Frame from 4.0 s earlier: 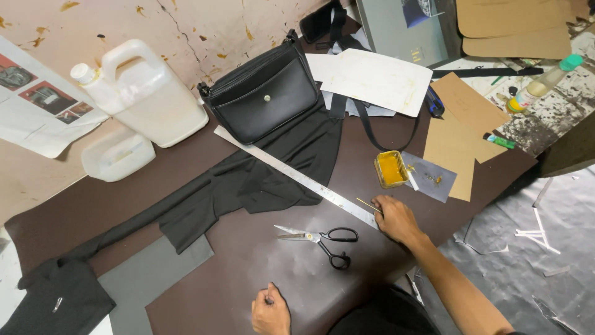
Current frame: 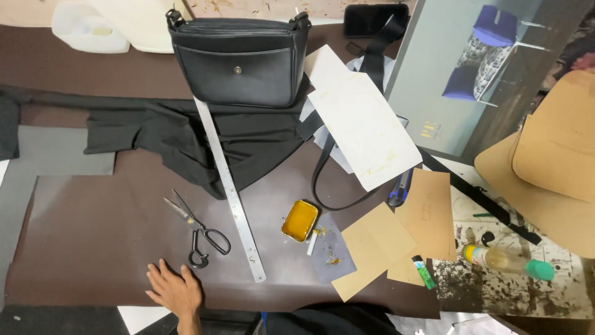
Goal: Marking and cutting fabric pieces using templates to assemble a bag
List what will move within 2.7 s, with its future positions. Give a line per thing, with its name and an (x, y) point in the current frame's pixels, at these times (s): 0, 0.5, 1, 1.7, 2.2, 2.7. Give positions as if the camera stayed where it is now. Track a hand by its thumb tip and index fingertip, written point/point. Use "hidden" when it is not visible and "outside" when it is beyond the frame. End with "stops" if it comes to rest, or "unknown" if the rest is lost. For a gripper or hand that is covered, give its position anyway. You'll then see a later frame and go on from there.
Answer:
creased tan cardboard template: hidden hidden hidden (427, 186) (432, 194) (438, 203)

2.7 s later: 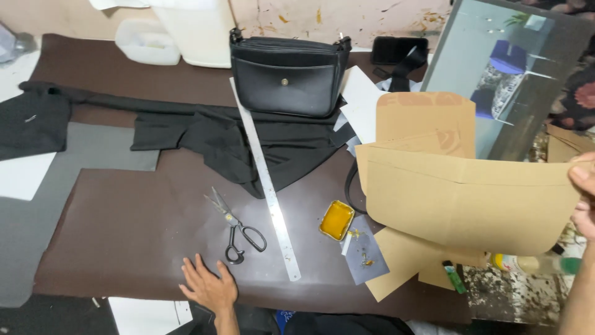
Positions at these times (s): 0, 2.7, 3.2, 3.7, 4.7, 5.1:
long steel ruler: (267, 183) (267, 183) (267, 183) (267, 183) (260, 158) (262, 162)
cardboard pocket template with curved edge: (569, 144) (542, 193) (398, 121) (359, 196) (174, 232) (175, 232)
creased tan cardboard template: (470, 203) (397, 164) stops
thin gold marking pen: hidden (503, 191) (487, 188) (462, 184) hidden hidden
right hand: (557, 171)/(556, 162) (486, 177)/(501, 176) (451, 170)/(472, 157) (422, 184)/(424, 175) (266, 229)/(282, 222) (267, 228)/(283, 223)

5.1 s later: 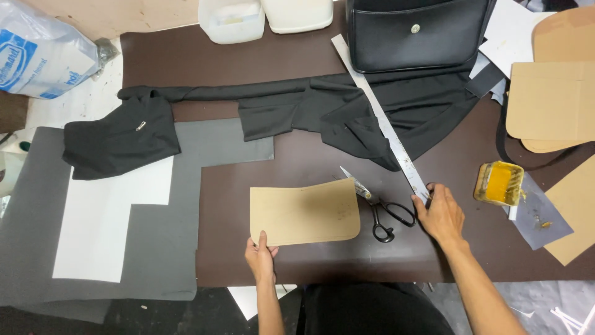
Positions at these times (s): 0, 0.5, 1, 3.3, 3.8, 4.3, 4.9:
long steel ruler: (386, 127) (385, 124) (381, 134) outside (569, 61) (554, 52) (554, 52)
black lining fabric: (353, 115) (353, 115) (353, 115) (353, 115) (353, 115) (353, 115) (364, 126)
left hand: (262, 233)/(249, 239) (251, 234)/(266, 233) (241, 232)/(249, 231) unknown
right hand: (415, 197)/(430, 189) (410, 193)/(430, 189) (400, 207)/(416, 211) outside (586, 109)/outside (433, 111)/(450, 96) (404, 182)/(408, 180)

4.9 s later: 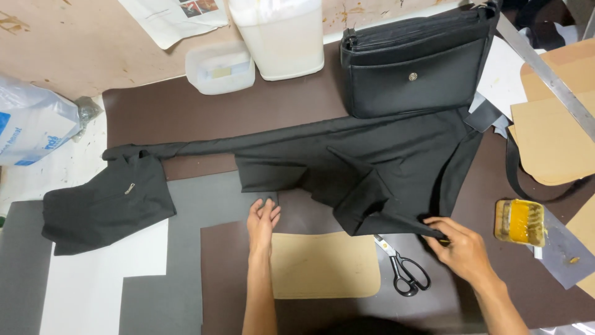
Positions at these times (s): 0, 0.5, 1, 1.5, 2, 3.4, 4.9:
black lining fabric: (372, 172) (370, 178) (378, 183) (381, 186) (377, 198) (374, 187) (366, 208)
thin gold marking pen: (443, 242) (459, 259) (467, 268) (465, 278) (489, 274) (432, 270) (385, 293)
left hand: (269, 201)/(262, 200) (266, 189)/(260, 201) (292, 212)/(288, 212) (324, 237)/(323, 233) (326, 291)/(321, 294) (330, 220)/(330, 229) (269, 233)/(245, 227)
right hand: (426, 234)/(429, 231) (447, 260)/(449, 254) (451, 275)/(454, 250) (457, 279)/(454, 275) (484, 281)/(479, 270) (420, 271)/(417, 263) (382, 313)/(377, 285)

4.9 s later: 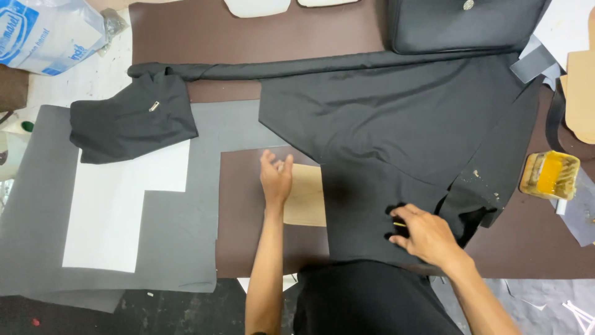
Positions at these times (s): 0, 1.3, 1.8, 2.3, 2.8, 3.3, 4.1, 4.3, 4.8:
black lining fabric: (390, 149) (389, 150) (402, 150) (401, 150) (417, 144) (374, 102) (361, 94) (364, 92) (367, 69)
thin gold marking pen: (400, 224) (478, 216) (581, 250) (577, 240) (572, 226) hidden hidden hidden hidden
left hand: (292, 158)/(268, 152) (342, 209)/(325, 186) (330, 206)/(329, 212) (305, 196)/(302, 189) (280, 169)/(280, 164) (277, 129)/(258, 129) (301, 105)/(295, 80) (300, 99)/(297, 96) (279, 45)/(280, 40)
right hand: (394, 242)/(393, 217) (469, 217)/(471, 209) (546, 242)/(558, 240) (542, 218)/(546, 224) outside (496, 118)/(516, 105) (471, 81)/(473, 66) (477, 82)/(482, 74) (550, 22)/(558, 17)

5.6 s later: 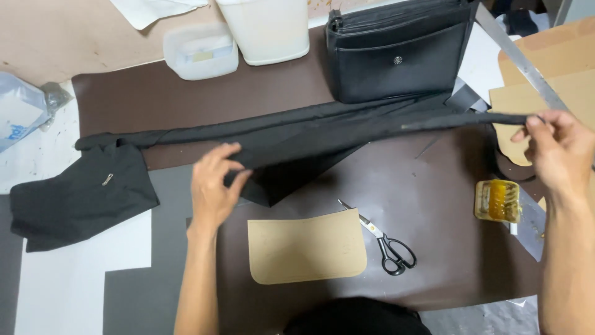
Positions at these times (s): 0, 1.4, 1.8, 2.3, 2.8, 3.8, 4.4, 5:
black lining fabric: (316, 140) (360, 192) (359, 188) (355, 192) (350, 186) (354, 187) (352, 184) (355, 162)
thin gold marking pen: hidden (391, 262) (405, 254) (417, 266) (462, 272) (479, 289) (467, 280) (480, 243)
left hand: (248, 172)/(241, 171) (276, 218)/(272, 216) (292, 233)/(267, 210) (292, 246)/(284, 222) (270, 189)/(259, 171) (350, 275)/(341, 235) (362, 275)/(358, 273) (361, 183)/(353, 175)
right hand: (532, 118)/(530, 121) (389, 263)/(387, 240) (400, 251)/(395, 243) (407, 259)/(403, 247) (456, 268)/(461, 247) (461, 289)/(473, 283) (454, 279)/(456, 280) (481, 254)/(481, 246)

